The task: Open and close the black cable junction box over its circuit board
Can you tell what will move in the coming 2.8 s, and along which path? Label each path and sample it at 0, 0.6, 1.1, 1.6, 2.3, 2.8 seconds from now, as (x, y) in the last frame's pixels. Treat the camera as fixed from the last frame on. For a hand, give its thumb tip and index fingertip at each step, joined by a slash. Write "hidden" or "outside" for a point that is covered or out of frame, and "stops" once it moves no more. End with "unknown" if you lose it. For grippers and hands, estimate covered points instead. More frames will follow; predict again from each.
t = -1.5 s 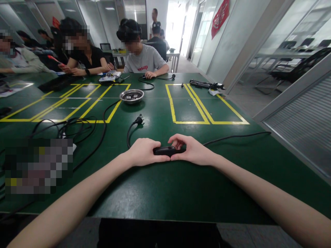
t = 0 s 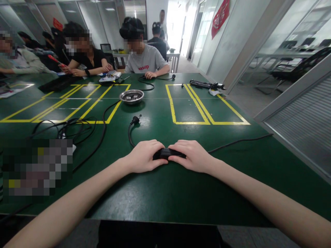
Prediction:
black junction box lid: (167, 150) (173, 150) (169, 148) (177, 150) (203, 115) (235, 108)
black junction box base: (167, 156) (173, 156) (169, 152) (177, 154) (202, 119) (234, 111)
left hand: (167, 162)/(162, 156) (167, 155)/(173, 141) (169, 157)/(167, 142) (170, 157)/(171, 147) (166, 151)/(172, 141) (166, 154)/(171, 146)
right hand: (168, 158)/(167, 153) (172, 142)/(182, 156) (174, 154)/(168, 148) (173, 159)/(172, 150) (198, 121)/(197, 112) (229, 112)/(234, 105)

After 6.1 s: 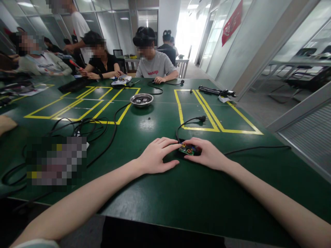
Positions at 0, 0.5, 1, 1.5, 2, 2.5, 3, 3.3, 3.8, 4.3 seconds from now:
black junction box lid: (188, 143) (180, 155) (176, 147) (174, 142) stops
black junction box base: (189, 154) (181, 180) (176, 167) (176, 167) (176, 167) (176, 167) (175, 163) (174, 162) (173, 161) (173, 159)
circuit board with black power cable: (189, 149) (179, 165) (176, 159) (172, 153) (175, 150) (174, 160) (174, 158) (173, 157) stops
left hand: (178, 161)/(182, 148) (178, 180)/(183, 152) (171, 164)/(175, 157) (171, 158)/(173, 148) (160, 151)/(160, 150) (159, 160)/(158, 160) (159, 160)/(156, 160) (159, 160)/(155, 161) (158, 157)/(156, 159) (164, 144)/(163, 140)
right hand: (184, 157)/(181, 147) (185, 171)/(178, 162) (183, 160)/(177, 156) (183, 153)/(187, 156) (186, 150)/(188, 154) (184, 156)/(186, 160) (183, 154)/(186, 160) (182, 151)/(186, 157) (182, 148)/(185, 154) (180, 147)/(176, 143)

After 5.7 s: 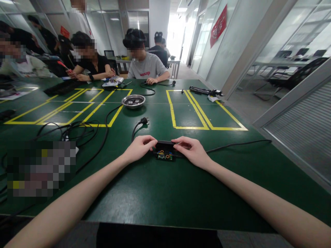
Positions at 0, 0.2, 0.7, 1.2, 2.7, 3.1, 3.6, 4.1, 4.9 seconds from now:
black junction box lid: (165, 145) (165, 146) (165, 145) (165, 150) (169, 157) (170, 159) (170, 160) (171, 159) (169, 154)
black junction box base: (165, 159) (165, 159) (165, 159) (165, 159) (169, 163) (170, 164) (170, 164) (171, 164) (170, 159)
left hand: (158, 142)/(157, 146) (158, 142)/(157, 147) (158, 142)/(158, 146) (157, 153)/(158, 149) (166, 164)/(165, 158) (167, 167)/(165, 160) (169, 168)/(164, 159) (167, 167)/(162, 160) (166, 154)/(167, 152)
right hand: (173, 147)/(170, 143) (173, 147)/(170, 144) (174, 147)/(171, 144) (173, 155)/(171, 153) (169, 164)/(167, 159) (169, 166)/(169, 158) (170, 166)/(171, 159) (171, 167)/(169, 157) (175, 162)/(167, 152)

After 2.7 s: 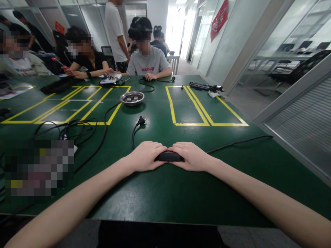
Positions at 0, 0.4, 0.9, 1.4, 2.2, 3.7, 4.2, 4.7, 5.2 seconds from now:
black junction box lid: (169, 154) (170, 156) (170, 157) (171, 156) (169, 151) (169, 150) (220, 110) (245, 112) (256, 107)
black junction box base: (169, 160) (170, 161) (170, 161) (171, 161) (170, 156) (169, 156) (218, 114) (244, 115) (255, 111)
left hand: (166, 161)/(165, 155) (167, 164)/(165, 157) (169, 165)/(164, 157) (167, 164)/(162, 157) (166, 152)/(167, 149) (168, 154)/(169, 151) (161, 148)/(166, 141) (162, 150)/(166, 144) (162, 151)/(166, 146)
right hand: (169, 161)/(167, 156) (169, 163)/(169, 155) (170, 163)/(171, 156) (171, 164)/(169, 154) (175, 159)/(167, 149) (172, 158)/(162, 150) (214, 113)/(217, 105) (237, 115)/(248, 109) (249, 110)/(258, 105)

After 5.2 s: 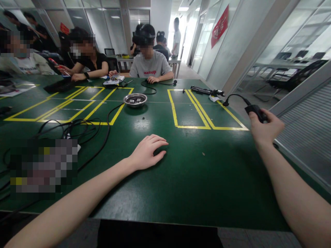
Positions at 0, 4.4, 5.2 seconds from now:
black junction box lid: (256, 112) (219, 123) (175, 146)
black junction box base: (255, 116) (217, 129) (179, 173)
circuit board with black power cable: hidden (221, 126) (177, 163)
left hand: (165, 152)/(169, 147) (166, 155)/(167, 156) (173, 174)/(173, 156)
right hand: (250, 115)/(258, 110) (215, 130)/(216, 126) (182, 165)/(175, 160)

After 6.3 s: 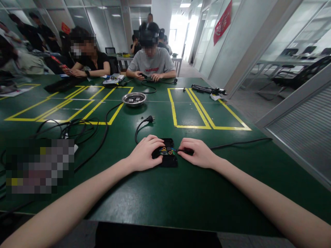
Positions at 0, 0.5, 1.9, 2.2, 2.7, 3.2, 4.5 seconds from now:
left hand: (161, 157)/(167, 149) (152, 150)/(153, 150) (152, 157)/(150, 157) (153, 156)/(149, 157) (154, 156)/(150, 159) (156, 143)/(155, 144) (154, 144)/(154, 147)
right hand: (179, 152)/(182, 156) (177, 151)/(179, 154) (178, 150)/(180, 157) (177, 151)/(180, 158) (176, 152)/(179, 157) (175, 145)/(172, 144) (176, 146)/(176, 147)

